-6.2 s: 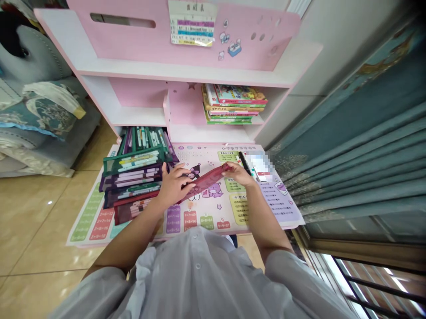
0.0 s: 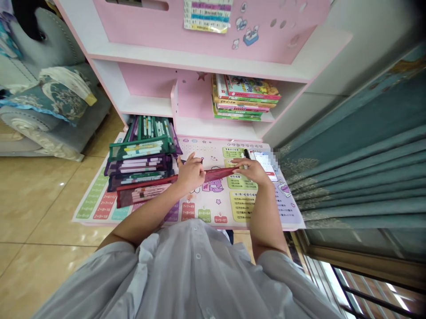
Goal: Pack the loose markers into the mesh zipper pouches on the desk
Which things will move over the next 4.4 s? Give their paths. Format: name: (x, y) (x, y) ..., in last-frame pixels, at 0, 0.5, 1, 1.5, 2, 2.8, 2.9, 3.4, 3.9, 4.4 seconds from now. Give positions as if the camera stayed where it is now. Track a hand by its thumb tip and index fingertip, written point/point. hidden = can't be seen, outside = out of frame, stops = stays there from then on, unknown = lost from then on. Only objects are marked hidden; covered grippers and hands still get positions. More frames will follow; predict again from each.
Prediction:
left hand: (202, 172)/(202, 176) (199, 172)/(200, 176) (199, 169)/(199, 172) (196, 169)/(196, 172) (195, 170)/(195, 174) (192, 169)/(192, 172) (191, 169)/(191, 172) (189, 169)/(190, 172) (187, 168)/(188, 171) (184, 166)/(184, 170)

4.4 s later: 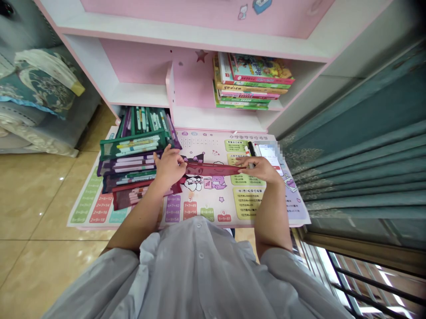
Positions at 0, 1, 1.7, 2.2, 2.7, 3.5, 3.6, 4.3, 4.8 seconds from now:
dark red mesh zipper pouch: (210, 169) (211, 169) (211, 169) (211, 169) (211, 169) (203, 193) (202, 193) (204, 181) (203, 180)
left hand: (184, 164)/(184, 168) (182, 163)/(182, 167) (182, 163)/(182, 167) (182, 163)/(182, 167) (182, 162)/(182, 167) (210, 185)/(202, 188) (209, 186)/(202, 190) (201, 173)/(199, 180) (199, 172)/(196, 179)
right hand: (239, 172)/(243, 170) (239, 173)/(243, 171) (239, 172)/(242, 170) (239, 173)/(241, 170) (239, 172)/(242, 170) (230, 170)/(228, 167) (228, 169)/(226, 167) (205, 171)/(210, 174) (206, 169)/(210, 171)

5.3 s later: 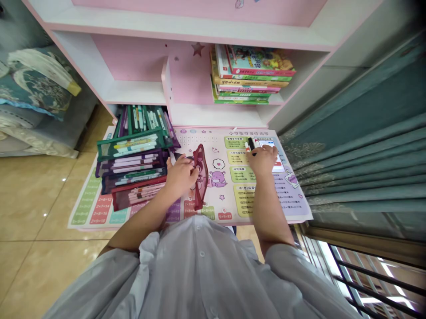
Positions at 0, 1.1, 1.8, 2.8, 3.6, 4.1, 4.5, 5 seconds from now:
white marker with red band: (248, 152) (224, 157) (200, 172) (195, 173) (194, 176) (194, 176) (195, 175) (196, 179)
black highlighter: (252, 147) (252, 147) (252, 147) (252, 147) (249, 151) (245, 148) (207, 164) (203, 174)
right hand: (247, 153)/(250, 153) (224, 157)/(225, 163) (197, 172)/(201, 176) (251, 149)/(252, 148) (251, 156)/(254, 157) (247, 151)/(247, 154) (211, 165)/(213, 169) (204, 178)/(211, 180)

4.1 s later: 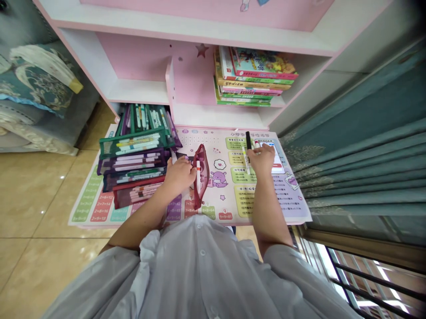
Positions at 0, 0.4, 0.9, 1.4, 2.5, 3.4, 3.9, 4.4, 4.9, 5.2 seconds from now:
black highlighter: (250, 148) (213, 163) (207, 173) (205, 170) (200, 172) (198, 174) (199, 173) (201, 177) (199, 174) (199, 174)
white marker with yellow band: (246, 161) (246, 161) (246, 161) (246, 161) (246, 161) (244, 154) (204, 166) (199, 170) (196, 171) (196, 172)
right hand: (248, 152)/(249, 155) (212, 165)/(214, 169) (206, 178)/(212, 180) (201, 176)/(207, 179) unknown

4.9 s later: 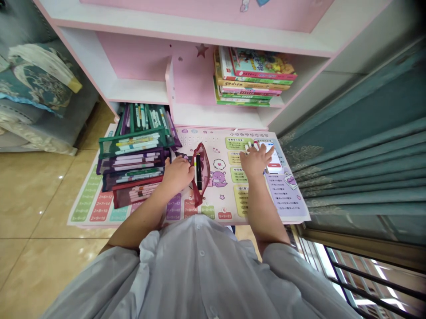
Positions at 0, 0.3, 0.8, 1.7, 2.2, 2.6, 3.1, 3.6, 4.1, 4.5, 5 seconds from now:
white marker: (250, 147) (250, 147) (249, 150) (204, 164) (197, 168) (195, 166) (194, 165) (192, 166) (195, 163) hidden hidden
white marker with blue band: (247, 150) (247, 150) (247, 150) (247, 150) (247, 150) (247, 150) (234, 151) (206, 161) (198, 166) (196, 168) (194, 169)
right hand: (242, 153)/(246, 152) (247, 157)/(250, 156) (234, 155)/(234, 158) (201, 162)/(203, 168) (197, 168)/(201, 171) (217, 155)/(218, 157) (235, 158)/(238, 160) (210, 167)/(212, 171) (199, 175)/(202, 177) (200, 170)/(205, 173) (250, 157)/(255, 157)

